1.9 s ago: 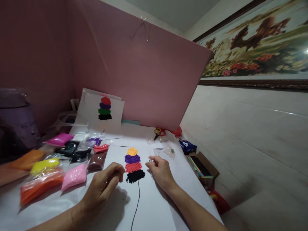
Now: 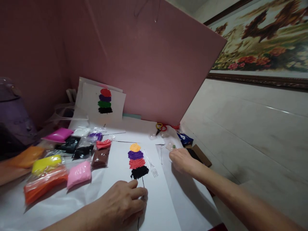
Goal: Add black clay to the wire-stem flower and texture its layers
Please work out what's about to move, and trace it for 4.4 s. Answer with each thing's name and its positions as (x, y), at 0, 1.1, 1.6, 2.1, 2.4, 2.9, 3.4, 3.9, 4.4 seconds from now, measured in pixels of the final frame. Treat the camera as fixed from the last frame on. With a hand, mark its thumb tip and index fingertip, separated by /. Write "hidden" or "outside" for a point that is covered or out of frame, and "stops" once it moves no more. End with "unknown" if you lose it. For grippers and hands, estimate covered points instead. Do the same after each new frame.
wooden toothpick: (169, 150) (138, 147) (137, 147) (137, 148) (137, 148) (137, 149) stops
left hand: (140, 203)/(140, 214) (140, 204)/(138, 210) (139, 204)/(138, 210) (143, 204)/(139, 208) (141, 205)/(139, 208) (142, 204)/(139, 209) (140, 205)/(138, 209) stops
right hand: (178, 161)/(174, 165) (140, 146)/(140, 148) (139, 147)/(139, 148) (139, 148)/(139, 149) (139, 148)/(139, 150) (140, 149)/(139, 150) stops

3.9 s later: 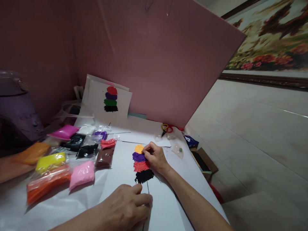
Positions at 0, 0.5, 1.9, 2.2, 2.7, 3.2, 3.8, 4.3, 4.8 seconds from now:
wooden toothpick: (142, 152) (143, 153) (143, 154) (143, 154) (144, 155) (144, 157) (144, 159) (145, 161) (145, 163)
right hand: (146, 152)/(144, 153) (146, 152)/(145, 154) (147, 154)/(145, 155) (147, 154)/(145, 156) (148, 156)/(146, 158) (148, 157)/(146, 159) (149, 159)/(146, 161) (150, 162)/(147, 164) (150, 164)/(148, 167)

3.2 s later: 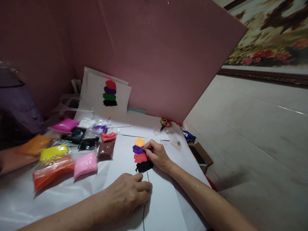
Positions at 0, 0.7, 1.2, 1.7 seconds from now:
right hand: (147, 150)/(146, 151) (148, 152)/(146, 153) (149, 154)/(147, 156) (149, 156)/(147, 158)

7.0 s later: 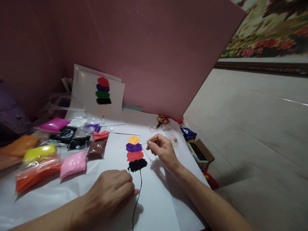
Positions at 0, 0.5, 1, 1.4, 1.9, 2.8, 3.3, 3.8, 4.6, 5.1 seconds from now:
wooden toothpick: (145, 143) (134, 180) (144, 150) (140, 144) (139, 143) (137, 144) stops
left hand: (133, 186)/(130, 197) (125, 185)/(132, 186) (131, 177)/(126, 186) (136, 179)/(126, 188) (136, 180)/(127, 191) stops
right hand: (148, 143)/(150, 147) (140, 181)/(137, 187) (146, 148)/(147, 153) (143, 144)/(143, 146) (142, 143)/(142, 145) (139, 143)/(139, 144) stops

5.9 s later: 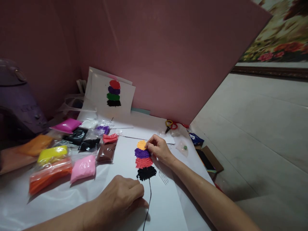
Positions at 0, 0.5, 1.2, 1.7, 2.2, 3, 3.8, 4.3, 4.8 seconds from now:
wooden toothpick: (145, 146) (146, 149) (146, 150) (145, 151) (146, 151) (145, 151) (146, 154) (146, 156) (147, 157)
right hand: (148, 145)/(149, 145) (149, 148)/(149, 149) (149, 150)/(148, 151) (149, 151)/(149, 152) (149, 149)/(149, 151) (149, 151)/(148, 152) (149, 153)/(149, 154) (150, 155)/(149, 156) (150, 157)/(149, 158)

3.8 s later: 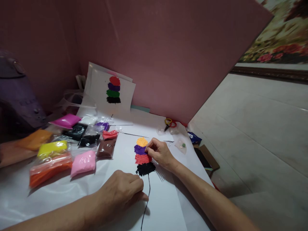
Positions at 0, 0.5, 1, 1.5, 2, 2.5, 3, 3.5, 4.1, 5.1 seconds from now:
wooden toothpick: (145, 151) (146, 152) (146, 154) (146, 155) (147, 156) (147, 158) (147, 159) stops
right hand: (148, 149)/(148, 150) (149, 151)/(148, 153) (149, 153)/(148, 154) (149, 154)/(148, 155) (150, 155)/(149, 157) (151, 157)/(149, 159) (151, 160)/(150, 162) (152, 162)/(150, 164) (153, 162)/(152, 165) (152, 160)/(151, 162)

